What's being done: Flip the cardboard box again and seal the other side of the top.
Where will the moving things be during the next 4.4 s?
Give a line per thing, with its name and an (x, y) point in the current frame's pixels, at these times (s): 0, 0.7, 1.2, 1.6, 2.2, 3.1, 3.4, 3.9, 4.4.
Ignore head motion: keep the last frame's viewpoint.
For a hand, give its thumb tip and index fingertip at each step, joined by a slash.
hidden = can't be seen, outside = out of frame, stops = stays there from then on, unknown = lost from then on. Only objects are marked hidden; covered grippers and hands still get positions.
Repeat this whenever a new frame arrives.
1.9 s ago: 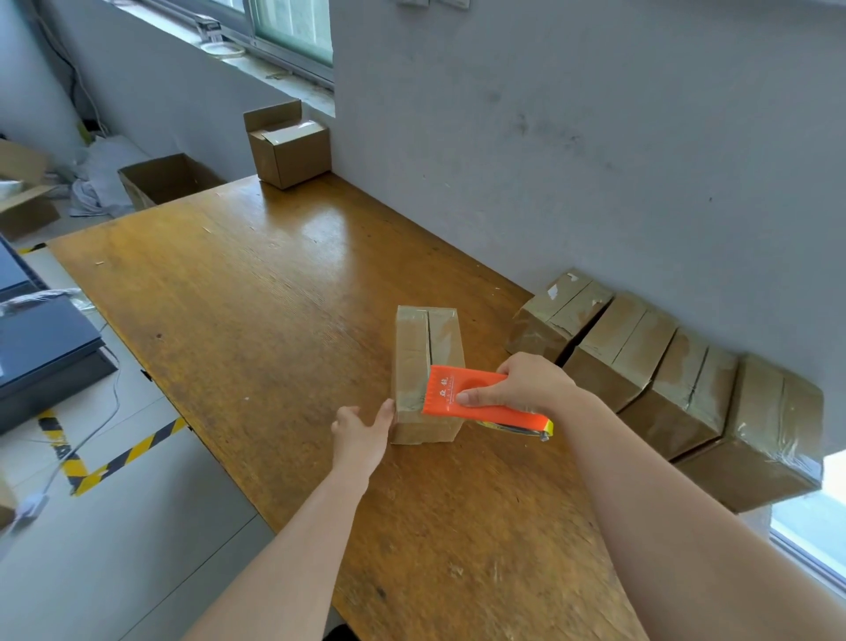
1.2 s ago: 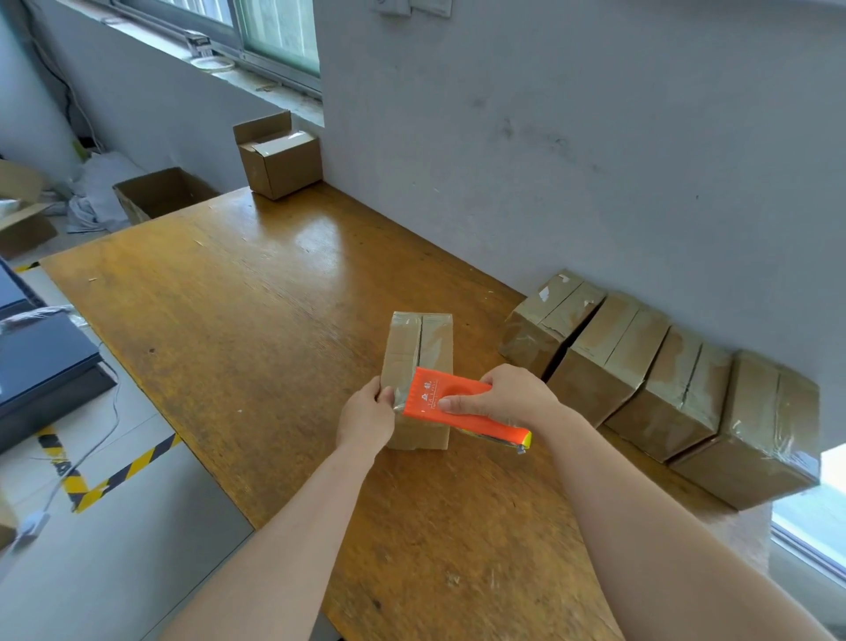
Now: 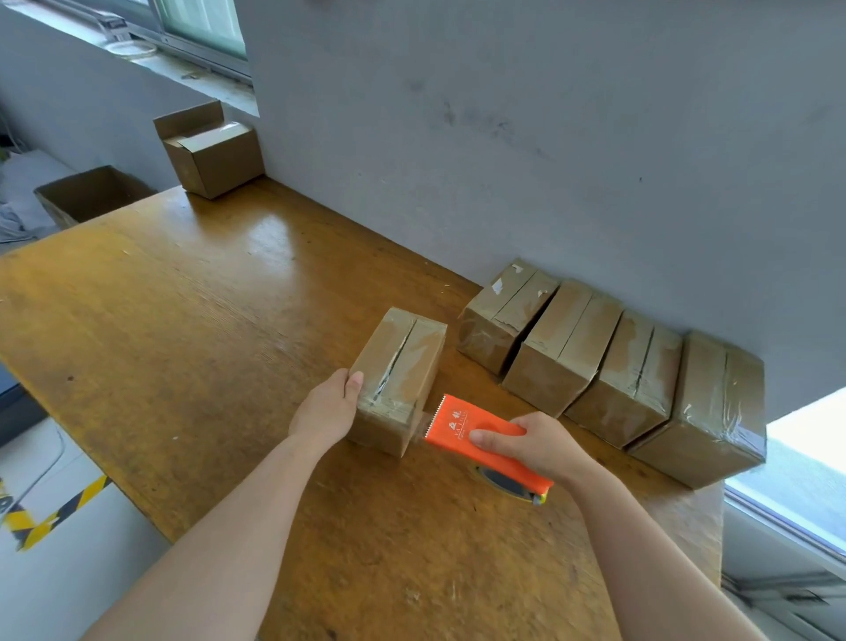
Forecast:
orange tape dispenser: (490, 448) (510, 475) (469, 460) (448, 446) (448, 455) (491, 474) stops
small taped cardboard box: (394, 381) (398, 381) (402, 380) (407, 378) (392, 379) (387, 392) (379, 390) (388, 382) (391, 380)
left hand: (355, 368)/(355, 381) (361, 369)/(357, 377) (366, 370)/(362, 374) (370, 371)/(363, 379) (356, 369)/(350, 379) (346, 387)/(344, 374) (344, 422)/(349, 385) (360, 414)/(345, 428) (355, 418)/(368, 380)
right hand: (467, 428)/(489, 442) (492, 468)/(511, 470) (441, 444)/(485, 456) (429, 429)/(465, 435) (434, 434)/(457, 449) (380, 426)/(406, 452) (388, 428)/(405, 435) (381, 432)/(388, 456) (419, 417)/(414, 377)

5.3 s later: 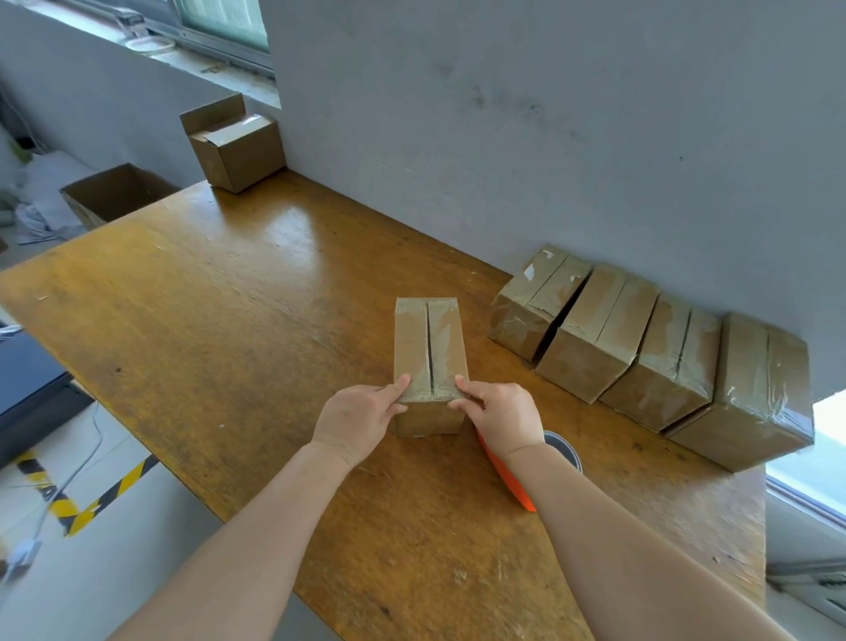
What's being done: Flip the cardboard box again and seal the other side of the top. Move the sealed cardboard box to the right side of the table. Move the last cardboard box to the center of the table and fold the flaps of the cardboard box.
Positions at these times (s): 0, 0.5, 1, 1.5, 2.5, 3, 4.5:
small taped cardboard box: (430, 366) (435, 354) (454, 282) (495, 278) stops
left hand: (402, 397)/(407, 370) (398, 362)/(403, 355) (415, 261)/(422, 265) (457, 260)/(462, 261) (201, 233)/(210, 230) (95, 167)/(98, 171) (192, 128)/(203, 142)
right hand: (453, 394)/(455, 369) (454, 381)/(467, 344) (459, 274)/(471, 261) (490, 276)/(499, 273) (263, 260)/(288, 251) (154, 183)/(181, 174) (204, 143)/(231, 143)

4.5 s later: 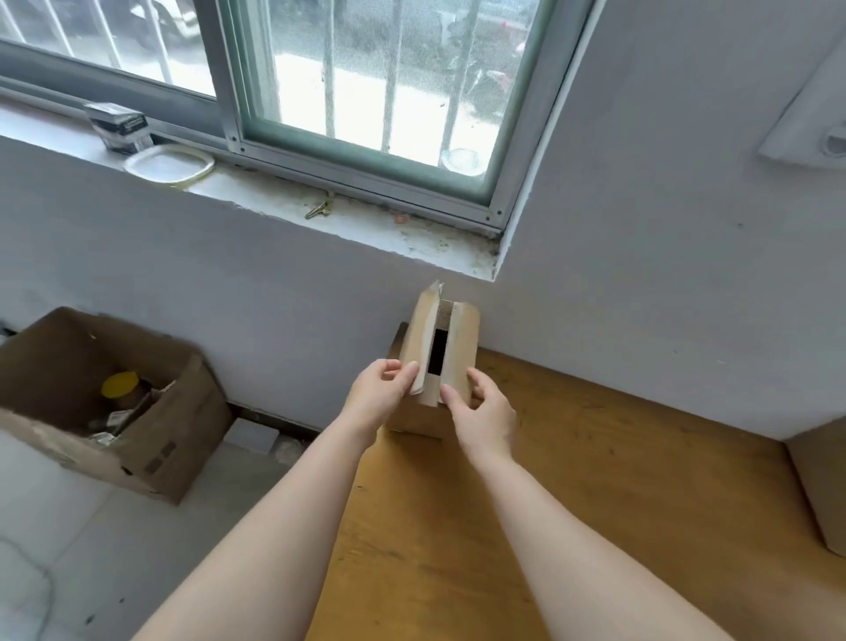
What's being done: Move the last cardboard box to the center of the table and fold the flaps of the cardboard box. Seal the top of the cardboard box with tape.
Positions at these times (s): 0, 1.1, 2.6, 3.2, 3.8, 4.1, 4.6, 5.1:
small brown cardboard box with flaps: (434, 363) outside outside outside outside outside outside outside
left hand: (417, 361)/(407, 364) outside outside outside outside outside outside outside
right hand: (447, 384)/(471, 365) outside outside outside outside outside outside outside

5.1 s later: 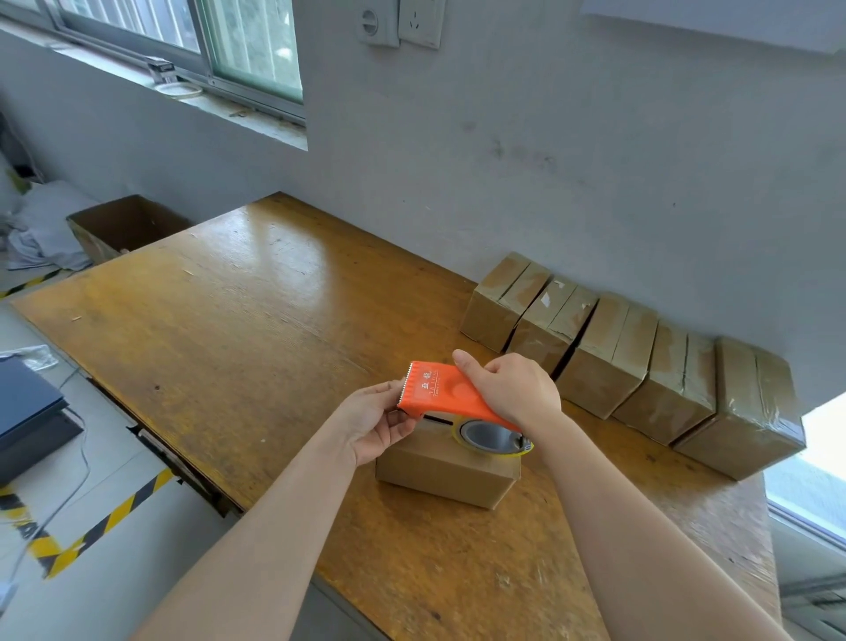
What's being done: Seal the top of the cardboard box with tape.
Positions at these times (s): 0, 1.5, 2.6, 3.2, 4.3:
orange tape dispenser: (465, 407) (462, 411) (502, 425) (507, 422) (593, 461)
left hand: (409, 384)/(418, 393) (389, 397)/(398, 393) (373, 402)/(362, 397) (438, 448)/(430, 371) (439, 470)/(433, 383)
right hand: (455, 351)/(482, 399) (445, 355)/(480, 398) (484, 371)/(519, 409) (493, 369)/(523, 408) (582, 420)/(612, 458)

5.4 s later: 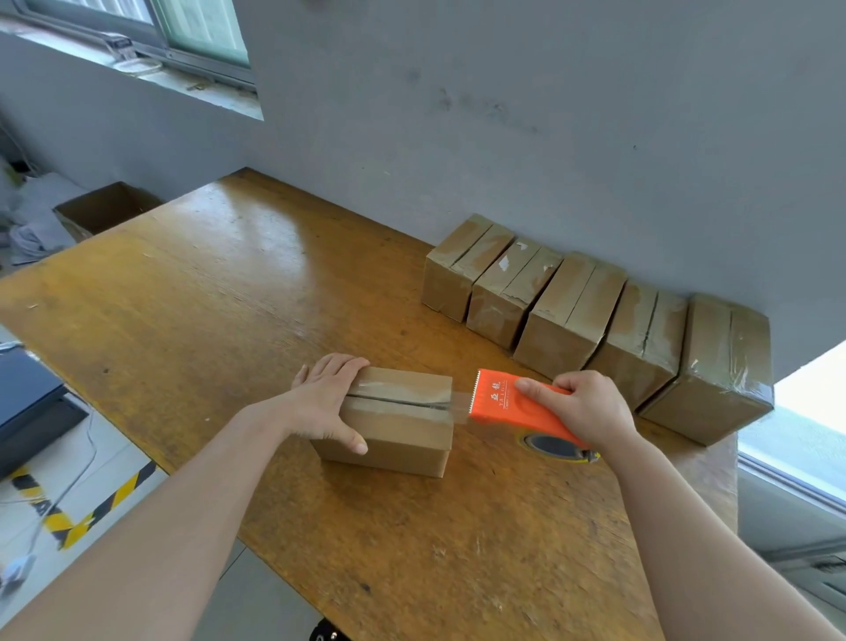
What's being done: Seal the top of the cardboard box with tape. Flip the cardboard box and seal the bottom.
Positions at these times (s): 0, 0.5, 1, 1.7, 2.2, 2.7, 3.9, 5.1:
orange tape dispenser: (533, 415) (516, 425) (490, 431) (429, 454) (459, 479) (437, 468) (394, 427) (423, 345)
small brown cardboard box with flaps: (386, 419) (385, 419) (363, 408) (320, 383) (319, 385) (318, 382) (314, 382) (324, 403)
left hand: (370, 447)/(369, 358) (389, 424)/(367, 356) (430, 388)/(407, 342) (371, 370)/(342, 329) (372, 371)/(343, 330) (373, 372)/(343, 329) (373, 371)/(344, 330) (375, 366)/(363, 343)
right hand: (520, 377)/(546, 407) (500, 388)/(529, 421) (473, 389)/(505, 426) (426, 416)/(447, 452) (455, 437)/(477, 480) (427, 422)/(458, 462) (407, 432)/(415, 422) (405, 356)/(434, 365)

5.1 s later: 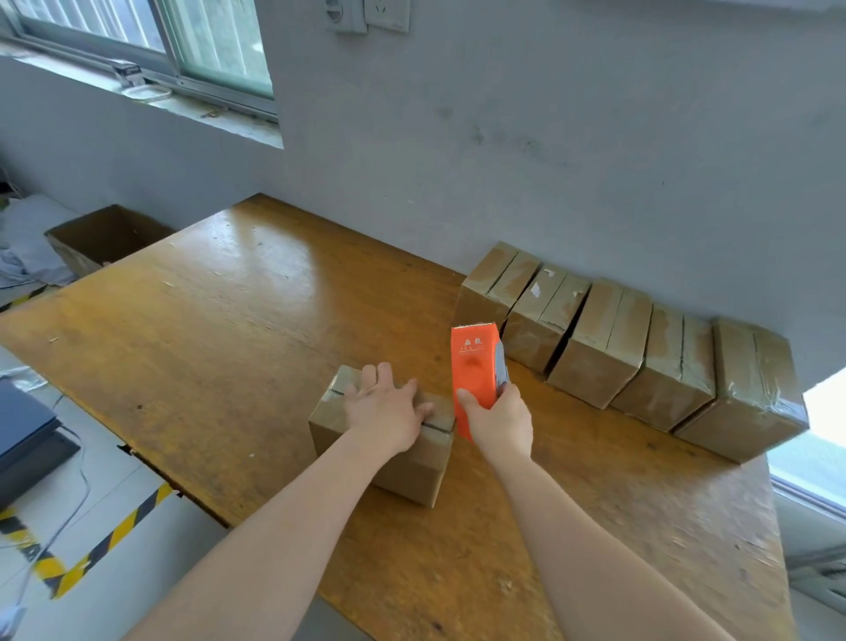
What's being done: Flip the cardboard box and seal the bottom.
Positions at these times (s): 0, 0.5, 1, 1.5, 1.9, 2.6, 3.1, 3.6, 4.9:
orange tape dispenser: (478, 374) (476, 403) (474, 398) (466, 397) (473, 354) (438, 401) (414, 428) (419, 431) (449, 440)
small brown cardboard box with flaps: (383, 435) (379, 432) (372, 431) (369, 434) (367, 433) (360, 424) (364, 432) stops
left hand: (434, 396)/(415, 372) (370, 379)/(345, 359) (323, 370)/(304, 367) (319, 372)/(307, 386) (400, 420)/(386, 379) (360, 393)/(374, 378) (342, 387)/(341, 401) (334, 397)/(339, 412) (312, 451)/(316, 469)
right hand: (462, 386)/(489, 394) (407, 406)/(455, 421) (449, 396)/(455, 415) (460, 402)/(462, 416) (463, 352)/(472, 377) (443, 375)/(442, 399) (407, 412)/(431, 433) (409, 418)/(425, 423) (427, 436)/(463, 432)

